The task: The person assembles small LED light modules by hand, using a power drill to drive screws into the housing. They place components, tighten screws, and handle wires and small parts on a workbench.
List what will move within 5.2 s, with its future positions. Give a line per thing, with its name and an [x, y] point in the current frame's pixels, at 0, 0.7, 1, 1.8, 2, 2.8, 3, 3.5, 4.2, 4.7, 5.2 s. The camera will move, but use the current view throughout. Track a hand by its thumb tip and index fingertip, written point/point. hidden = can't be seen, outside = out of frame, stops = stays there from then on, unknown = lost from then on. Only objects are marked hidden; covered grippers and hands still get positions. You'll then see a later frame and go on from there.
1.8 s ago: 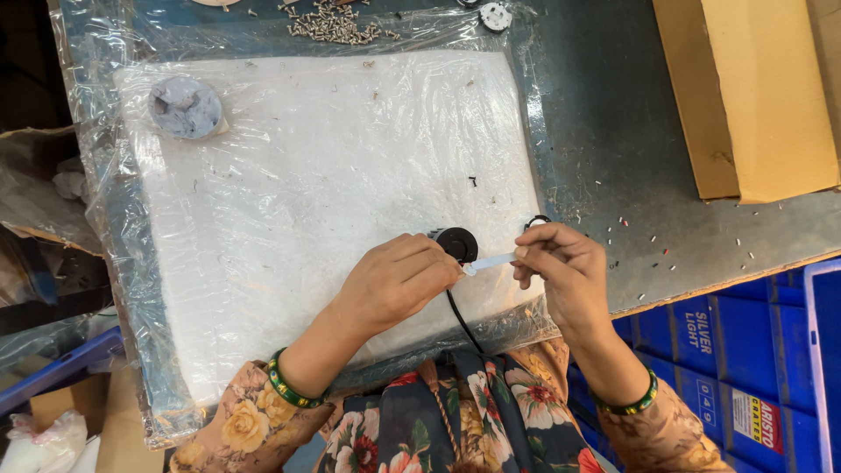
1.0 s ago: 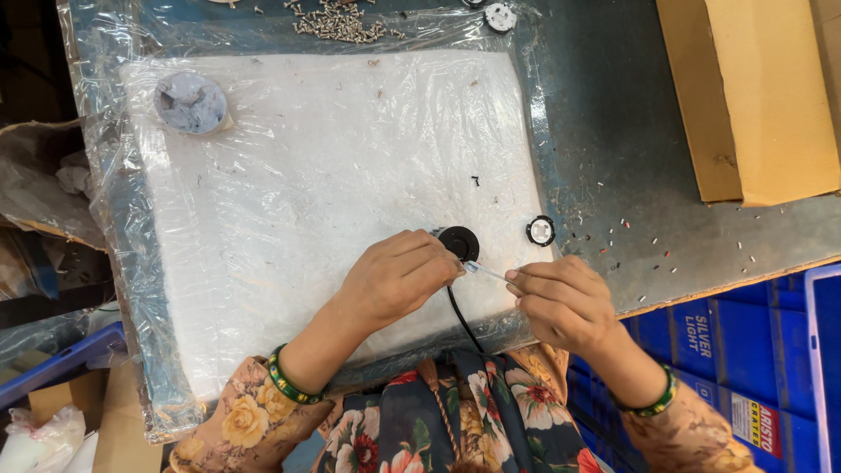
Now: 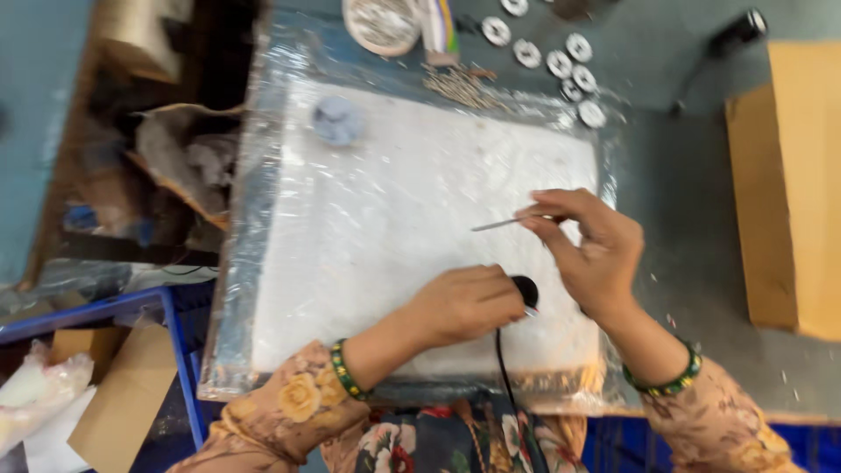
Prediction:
black round LED housing with cable: [523, 292] [523, 284] [519, 288] [508, 281] [510, 283] [508, 281] [508, 281] [510, 281] [507, 285] stops
white LED holder disc with black rim: [593, 293] [593, 293] [593, 293] [593, 293] [593, 293] [593, 293] [593, 293] [593, 293] [588, 288] [586, 301] [531, 309]
left hand: [514, 317]/[510, 313] [510, 303]/[519, 300] [511, 299]/[518, 287] [502, 286]/[504, 278] [502, 287]/[502, 281] [504, 284]/[505, 274] [504, 284]/[507, 275] [507, 283]/[511, 270] [497, 278]/[500, 266] [501, 289]/[506, 277] [499, 273]/[502, 260]
right hand: [525, 219]/[536, 204] [369, 144]/[355, 100] [524, 212]/[526, 190] [529, 297]/[533, 285] [527, 297]/[533, 287] [525, 297]/[530, 282] [524, 296]/[529, 282] [526, 297]/[533, 282] [583, 309]/[609, 286] [572, 311]/[604, 289] [518, 321]/[557, 294]

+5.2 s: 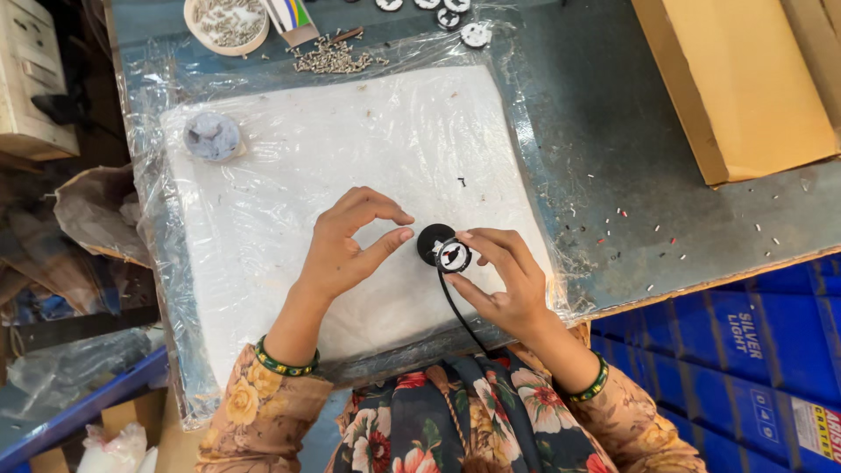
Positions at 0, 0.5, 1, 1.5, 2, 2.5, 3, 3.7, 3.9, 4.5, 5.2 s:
white LED holder disc with black rim: [453, 255] [440, 247] [433, 244] [435, 242] [434, 238] [434, 234] [431, 230] [434, 232] [434, 233] [438, 237] [499, 193]
left hand: [409, 232]/[406, 219] [407, 233]/[405, 220] [408, 237]/[405, 222] [427, 265]/[420, 250] [426, 262]/[424, 252] [428, 263]/[422, 251] [420, 259]/[426, 250] [418, 259]/[429, 248] [418, 249]/[419, 232] [429, 265]/[432, 217] [424, 258]/[449, 244]
right hand: [450, 271]/[466, 232] [447, 263]/[454, 222] [447, 260]/[451, 212] [446, 261]/[448, 203] [443, 265]/[449, 238] [448, 263]/[436, 233] [446, 262]/[435, 231] [445, 266]/[435, 238] [447, 265]/[436, 238] [450, 258]/[436, 236] [519, 195]/[507, 188]

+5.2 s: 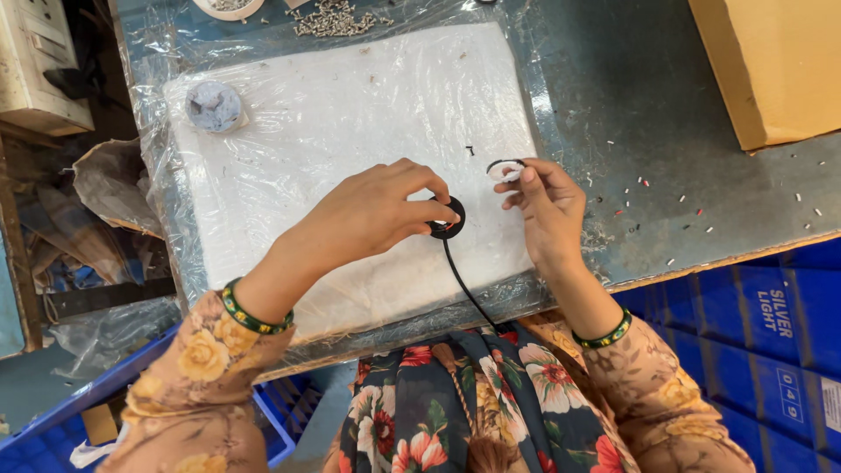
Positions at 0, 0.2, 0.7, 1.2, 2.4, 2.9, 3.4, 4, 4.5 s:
black round LED housing with cable: [445, 218] [443, 218] [444, 218] [444, 218] [443, 220] [440, 217] [435, 202] [435, 202] [437, 212]
white LED holder disc with black rim: [506, 169] [506, 175] [500, 179] [499, 177] [499, 178] [500, 178] [461, 227] [430, 210] [437, 215]
left hand: [426, 237]/[450, 223] [427, 235]/[451, 221] [430, 230]/[440, 222] [433, 232]/[450, 221] [430, 217]/[435, 218] [429, 227]/[454, 208] [446, 252]/[449, 200] [421, 231]/[437, 187] [417, 234]/[447, 198]
right hand: [529, 173]/[517, 166] [530, 179]/[519, 170] [521, 182]/[510, 175] [520, 181]/[510, 173] [521, 182]/[510, 175] [522, 181]/[511, 174] [470, 244]/[478, 236] [463, 238]/[477, 210] [457, 243]/[463, 218]

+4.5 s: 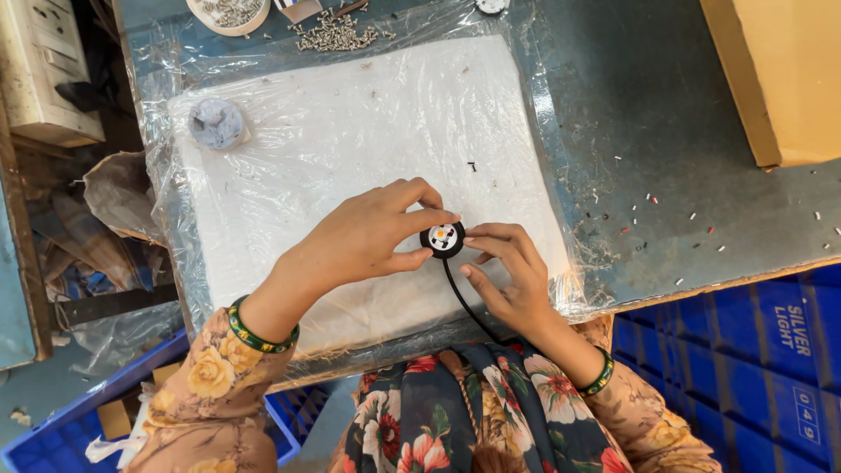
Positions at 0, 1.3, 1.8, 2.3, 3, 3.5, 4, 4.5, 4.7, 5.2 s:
left hand: [423, 257]/[452, 222] [437, 265]/[441, 222] [432, 265]/[440, 223] [435, 265]/[442, 224] [429, 257]/[448, 220] [429, 253]/[444, 221] [431, 252]/[450, 219] [443, 253]/[451, 224] [445, 257]/[453, 223] [451, 259]/[446, 213]
right hand: [464, 264]/[470, 239] [451, 266]/[453, 237] [435, 268]/[439, 234] [439, 267]/[443, 234] [447, 262]/[459, 235] [448, 271]/[472, 254] [450, 279]/[461, 269] [451, 278]/[460, 272] [449, 279]/[459, 271] [454, 284]/[462, 281]

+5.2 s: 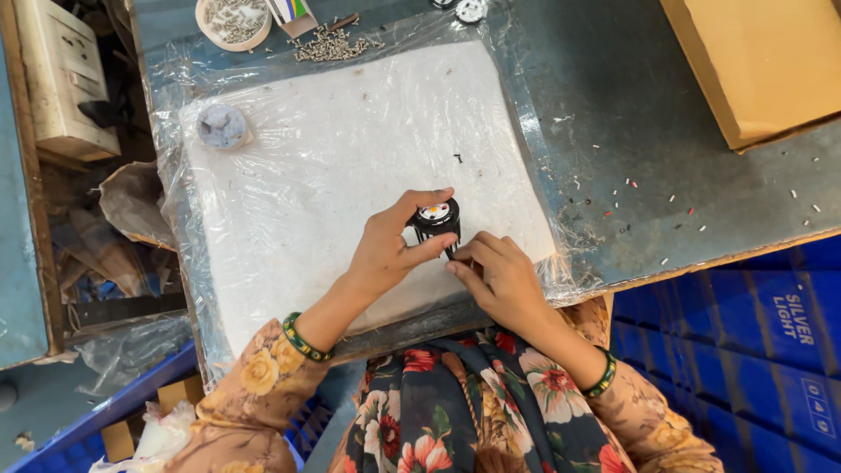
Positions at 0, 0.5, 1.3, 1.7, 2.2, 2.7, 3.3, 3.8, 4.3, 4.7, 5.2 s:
black round LED housing with cable: [436, 223] [448, 241] [445, 251] [446, 257] stops
white LED holder disc with black rim: [434, 210] [446, 231] [445, 250] [446, 258] stops
left hand: [450, 240]/[445, 196] [467, 263]/[459, 209] [441, 277]/[452, 234] [441, 271]/[458, 239] [438, 279]/[454, 249] [439, 278]/[452, 240] [444, 276]/[448, 240] stops
right hand: [453, 265]/[460, 262] [465, 288]/[476, 284] [456, 268]/[457, 257] [455, 279]/[462, 263] [450, 286]/[463, 267] [448, 285]/[475, 253] [447, 285]/[471, 250] [447, 285]/[464, 255] [449, 284]/[458, 259] stops

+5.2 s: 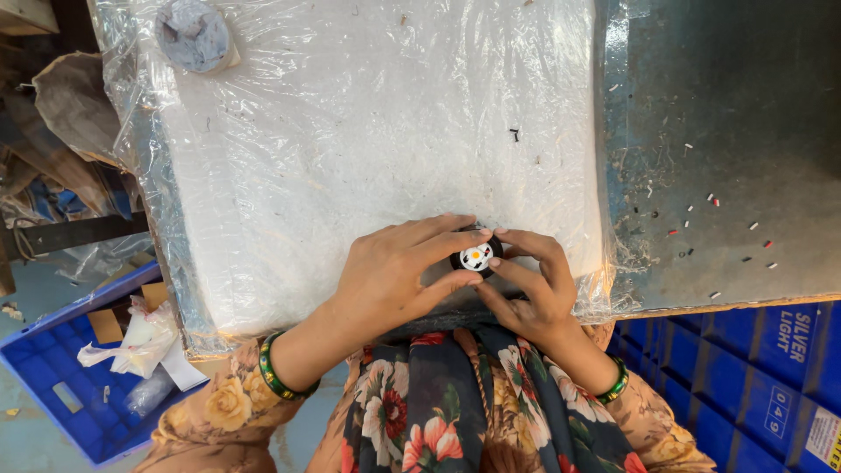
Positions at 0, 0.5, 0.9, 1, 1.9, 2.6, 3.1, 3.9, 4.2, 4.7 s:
left hand: [474, 277]/[482, 233] [473, 284]/[478, 237] [471, 277]/[474, 237] [473, 277]/[473, 238] [458, 281]/[484, 227] [485, 278]/[473, 224] [493, 284]/[455, 219] [473, 280]/[467, 231] stops
right hand: [473, 275]/[496, 257] [477, 277]/[478, 254] [473, 272]/[475, 252] [472, 272]/[477, 249] [471, 270]/[511, 234] [476, 266]/[511, 232] [473, 268]/[498, 237] [472, 266]/[477, 248] [470, 269]/[474, 247] [470, 271]/[494, 241]

